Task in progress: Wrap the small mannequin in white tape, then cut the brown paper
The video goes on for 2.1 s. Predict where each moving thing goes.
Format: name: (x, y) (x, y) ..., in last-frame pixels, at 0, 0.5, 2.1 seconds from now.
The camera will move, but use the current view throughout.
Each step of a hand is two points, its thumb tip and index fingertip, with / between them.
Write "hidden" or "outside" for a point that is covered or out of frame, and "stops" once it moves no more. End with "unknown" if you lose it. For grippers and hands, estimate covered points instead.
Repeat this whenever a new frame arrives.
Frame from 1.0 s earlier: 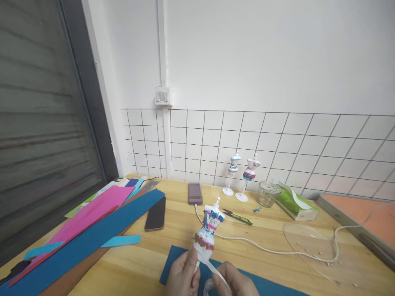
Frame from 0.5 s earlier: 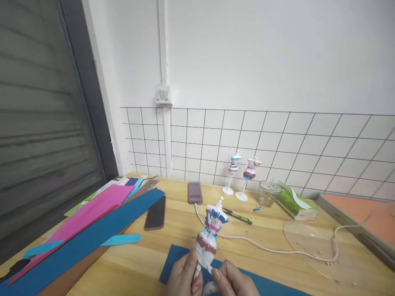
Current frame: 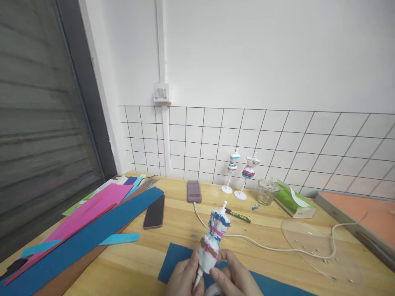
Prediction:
small mannequin with colorful paper scraps: (213, 238) (225, 245) (217, 238)
left hand: (196, 248)/(195, 292) (207, 258)/(211, 258) (211, 263)/(213, 268)
right hand: (211, 265)/(213, 272) (211, 268)/(209, 263) (214, 268)/(212, 250)

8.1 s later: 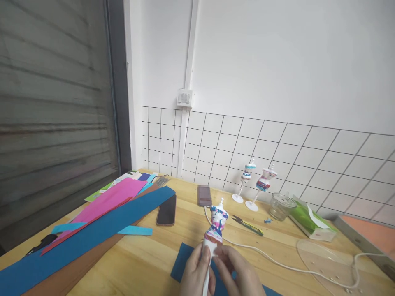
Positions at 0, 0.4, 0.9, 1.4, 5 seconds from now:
small mannequin with colorful paper scraps: (215, 230) (217, 232) (215, 232) (213, 228) (240, 243)
left hand: (210, 244)/(216, 253) (210, 245)/(216, 250) (205, 241)/(214, 260) (197, 237)/(211, 275) unknown
right hand: (217, 258)/(214, 258) (218, 256)/(214, 262) (224, 264)/(220, 267) unknown

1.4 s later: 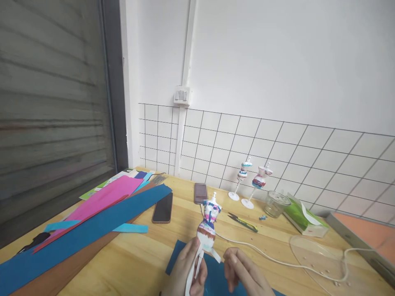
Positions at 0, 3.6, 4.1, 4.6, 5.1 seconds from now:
small mannequin with colorful paper scraps: (208, 225) (234, 240) (233, 244) (239, 242) (221, 243)

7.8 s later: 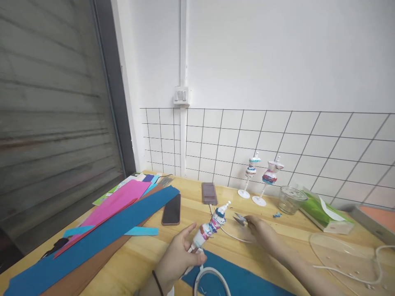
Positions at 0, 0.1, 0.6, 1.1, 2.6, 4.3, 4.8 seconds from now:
small mannequin with colorful paper scraps: (209, 229) (209, 230) (211, 232) (212, 233) (210, 230) (190, 212) (191, 215)
yellow and black snips: (244, 220) (242, 235) (217, 256) (214, 257) (248, 238) (273, 233) (273, 233)
left hand: (211, 256)/(194, 226) (211, 255)/(194, 225) (214, 261)/(198, 227) (215, 263)/(204, 229) (211, 265)/(207, 232) (202, 234)/(194, 236) (202, 233)/(195, 242)
right hand: (250, 226)/(243, 225) (245, 231)/(241, 241) (219, 255)/(224, 262) (216, 254)/(220, 262) (250, 241)/(249, 245) unknown

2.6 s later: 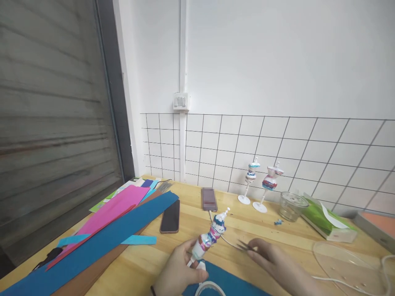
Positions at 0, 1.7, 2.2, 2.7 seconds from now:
small mannequin with colorful paper scraps: (209, 238) (189, 219) (189, 223) (182, 218)
roll of white tape: (210, 291) hidden hidden (265, 283)
yellow and black snips: (248, 247) (274, 242) stops
left hand: (210, 277)/(206, 240) (200, 243)/(193, 246) (201, 243)/(194, 252) (193, 234)/(189, 244)

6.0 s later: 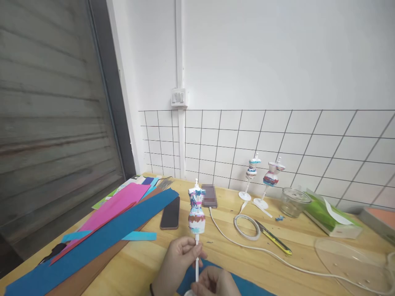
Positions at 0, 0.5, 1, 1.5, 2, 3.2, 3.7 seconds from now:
small mannequin with colorful paper scraps: (197, 214) (197, 214) (194, 211) (188, 205) (182, 202) (187, 204) (185, 203)
dark teal paper strip: (241, 284) (241, 284) (241, 284) (222, 283) (232, 261) (246, 287) (245, 288)
left hand: (203, 241)/(202, 251) (204, 243)/(201, 252) (196, 235)/(196, 241) (188, 228)/(187, 231) (184, 225)/(182, 225) (186, 225)/(186, 232) (185, 225)/(186, 230)

